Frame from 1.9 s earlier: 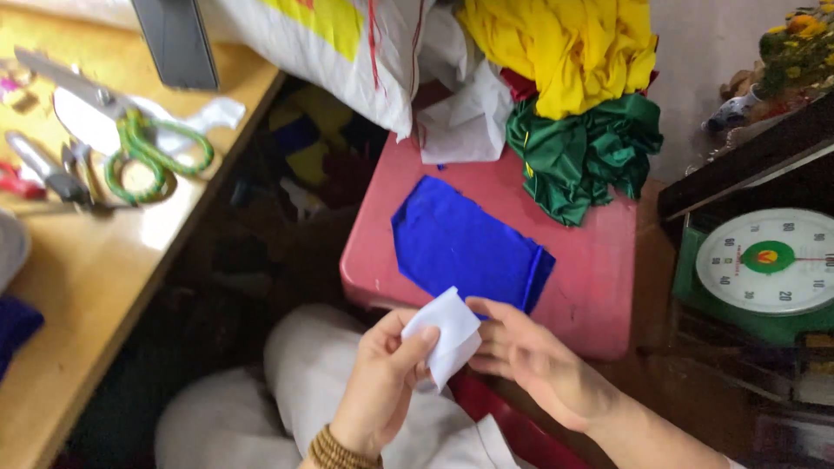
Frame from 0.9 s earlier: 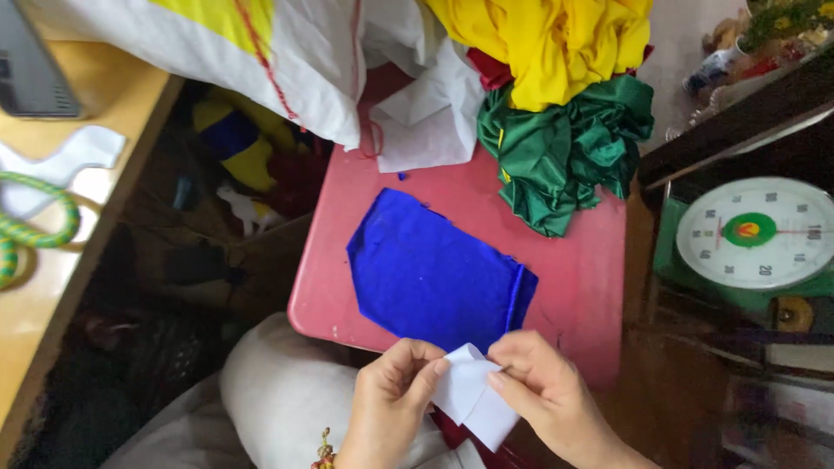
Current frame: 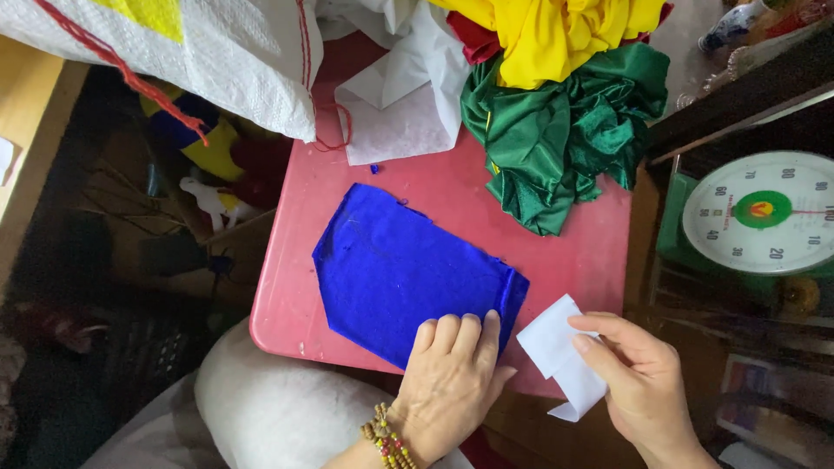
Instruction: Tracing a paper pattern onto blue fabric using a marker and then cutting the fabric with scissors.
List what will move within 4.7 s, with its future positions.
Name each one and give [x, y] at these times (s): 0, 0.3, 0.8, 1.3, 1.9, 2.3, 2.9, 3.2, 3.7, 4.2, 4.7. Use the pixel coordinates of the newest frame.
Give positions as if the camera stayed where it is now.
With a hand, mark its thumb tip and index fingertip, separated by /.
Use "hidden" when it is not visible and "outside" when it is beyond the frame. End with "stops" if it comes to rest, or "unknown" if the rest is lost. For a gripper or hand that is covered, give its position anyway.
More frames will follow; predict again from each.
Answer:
folded white paper pattern: [564, 354] [563, 344] [420, 278] [408, 273] [367, 304] [347, 258] [304, 178] [306, 177] [321, 186] [319, 192] [329, 190]
left hand: [514, 369]/[494, 311] [514, 370]/[510, 319] [364, 304]/[343, 269] [291, 280]/[286, 258] [333, 285]/[305, 289] [297, 259]/[301, 194] [273, 237]/[283, 229] [268, 204]/[275, 207] [284, 208]/[283, 202] [289, 197]/[290, 189] [296, 190]/[294, 185]
right hand: [579, 344]/[575, 324] [582, 331]/[576, 311] [422, 254]/[409, 235] [415, 251]/[404, 233] [385, 289]/[365, 265] [375, 263]/[345, 205] [339, 160]/[296, 135] [339, 167]/[302, 145] [352, 171]/[336, 141] [345, 183]/[329, 154] [355, 179]/[337, 157]

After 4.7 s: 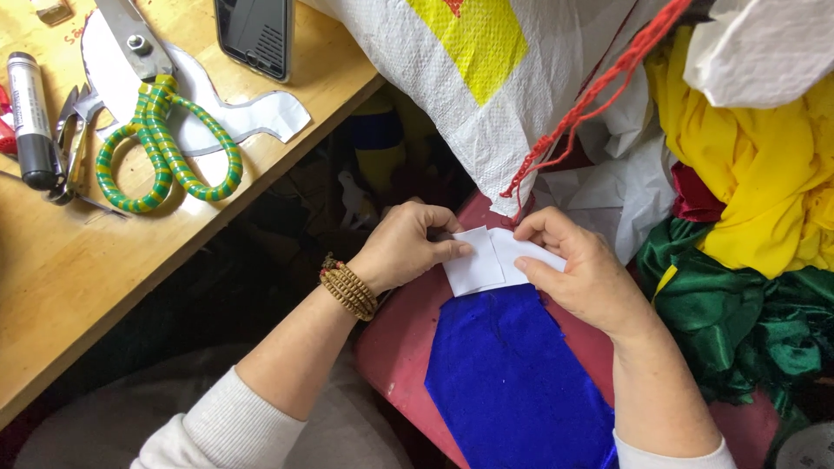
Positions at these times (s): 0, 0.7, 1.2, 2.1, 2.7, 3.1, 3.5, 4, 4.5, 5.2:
left hand: [466, 245]/[463, 239] [473, 261]/[475, 235] [478, 261]/[484, 229] [476, 260]/[490, 219] [472, 256]/[483, 208] [464, 254]/[465, 207] [461, 260]/[460, 210] [465, 257]/[462, 208] [462, 261]/[468, 212] [460, 293]/[464, 278]
right hand: [521, 262]/[516, 237] [522, 272]/[514, 249] [528, 272]/[524, 259] [537, 278]/[531, 268] [545, 278]/[533, 265] [537, 259]/[525, 245] [538, 262]/[525, 250] [543, 257]/[531, 245] [534, 260]/[534, 253] [493, 288]/[492, 277]

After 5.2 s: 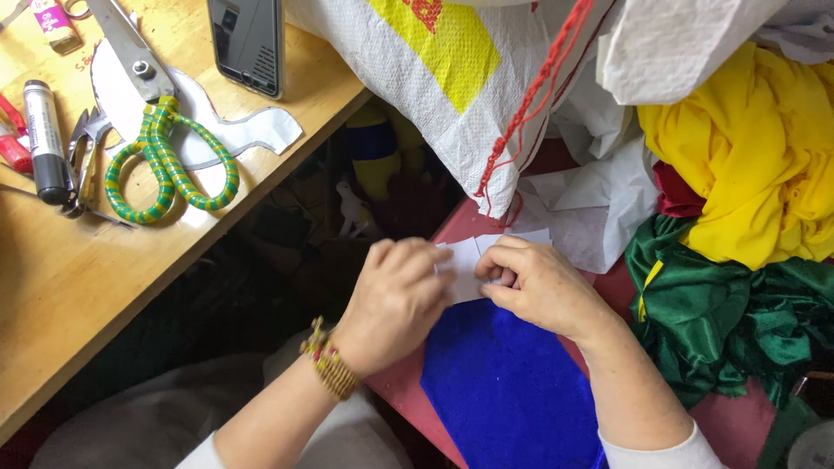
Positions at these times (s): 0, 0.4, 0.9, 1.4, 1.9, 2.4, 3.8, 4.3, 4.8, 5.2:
folded white paper pattern: [474, 263] [471, 269] [472, 271] [469, 272] [468, 272] [467, 271] [491, 269] stops
silver and black marker: [46, 142] [46, 142] [46, 142] [46, 142] [46, 142] [46, 142] [46, 142] [46, 142] [46, 142] [30, 102]
left hand: [451, 294]/[454, 280] [447, 338]/[451, 299] [441, 331]/[446, 302] [437, 297]/[442, 304] [422, 298]/[441, 304] [417, 302]/[437, 308] [382, 370]/[415, 365] [256, 427]/[284, 411] [67, 167]/[53, 153] [49, 154]/[60, 134]

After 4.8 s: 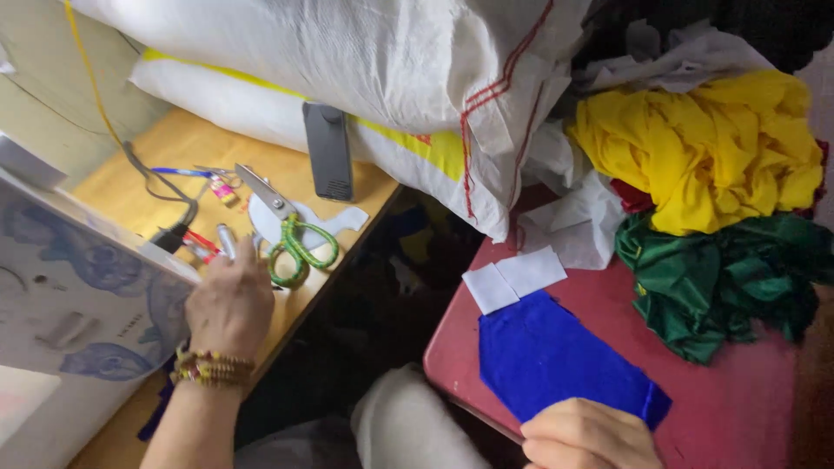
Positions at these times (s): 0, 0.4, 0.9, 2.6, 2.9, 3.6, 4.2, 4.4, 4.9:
silver and black marker: [228, 244] [232, 233] [493, 339] [595, 337] [562, 334] [552, 350] [560, 277] [557, 278] [555, 282]
left hand: [260, 255]/[250, 252] [243, 256]/[245, 246] [465, 374]/[462, 346] unknown
right hand: [517, 454]/[529, 449] [548, 427]/[547, 424] [508, 360]/[486, 336] [587, 325]/[595, 349] [576, 281]/[579, 327] [617, 251]/[614, 307] [583, 224]/[573, 264] [581, 225]/[569, 265] [575, 229]/[567, 269]

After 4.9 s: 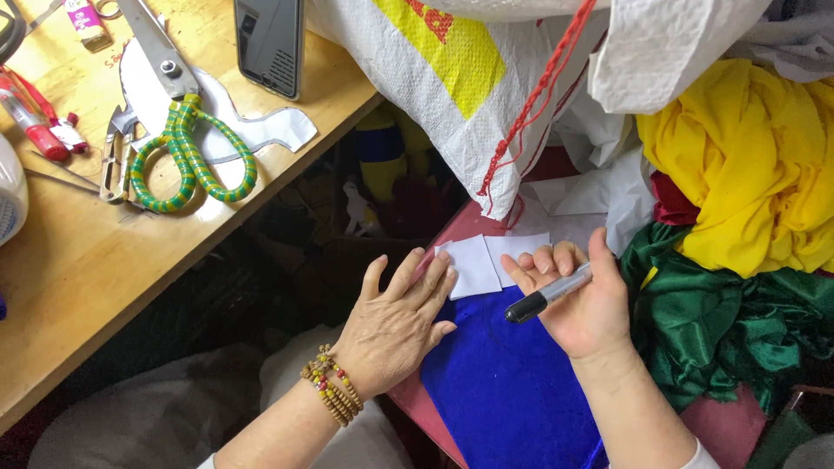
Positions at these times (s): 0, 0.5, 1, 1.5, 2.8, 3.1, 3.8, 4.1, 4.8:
silver and black marker: [553, 290] [552, 291] [553, 294] [555, 298] [548, 300] [551, 307] [552, 304] [553, 303] [542, 307]
left hand: [454, 326]/[453, 271] [459, 308]/[457, 271] [462, 293]/[454, 292] [454, 285]/[448, 284] [447, 300]/[449, 278] [451, 303]/[447, 293] [457, 305]/[449, 297] [460, 309]/[456, 298] [424, 272]/[436, 257]
right hand: [601, 227]/[571, 276] [604, 225]/[570, 271] [605, 228]/[570, 276] [610, 228]/[572, 279] [606, 231]/[562, 283] [599, 231]/[562, 286] [596, 230]/[562, 283] [600, 228]/[563, 281] [589, 233]/[552, 288]

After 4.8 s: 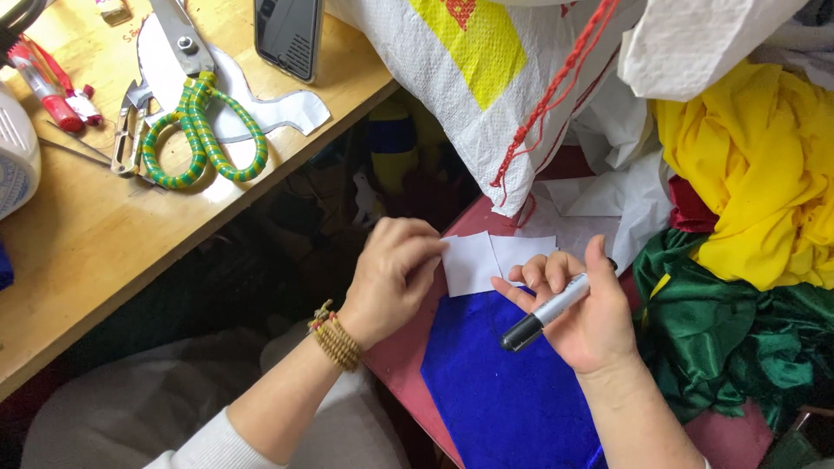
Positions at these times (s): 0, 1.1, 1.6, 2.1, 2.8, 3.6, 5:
silver and black marker: [553, 307] [576, 386] [579, 267] [537, 270] [524, 277] [520, 276] [529, 263]
left hand: [434, 265]/[447, 251] [563, 418]/[531, 399] [432, 320]/[451, 303] [455, 271]/[456, 264] [454, 280]/[456, 268] stops
right hand: [606, 235]/[564, 289] [684, 286]/[644, 359] [691, 234]/[591, 255] [515, 270]/[531, 262] [500, 277]/[517, 269] [495, 276]/[511, 267] [502, 260]/[520, 257]

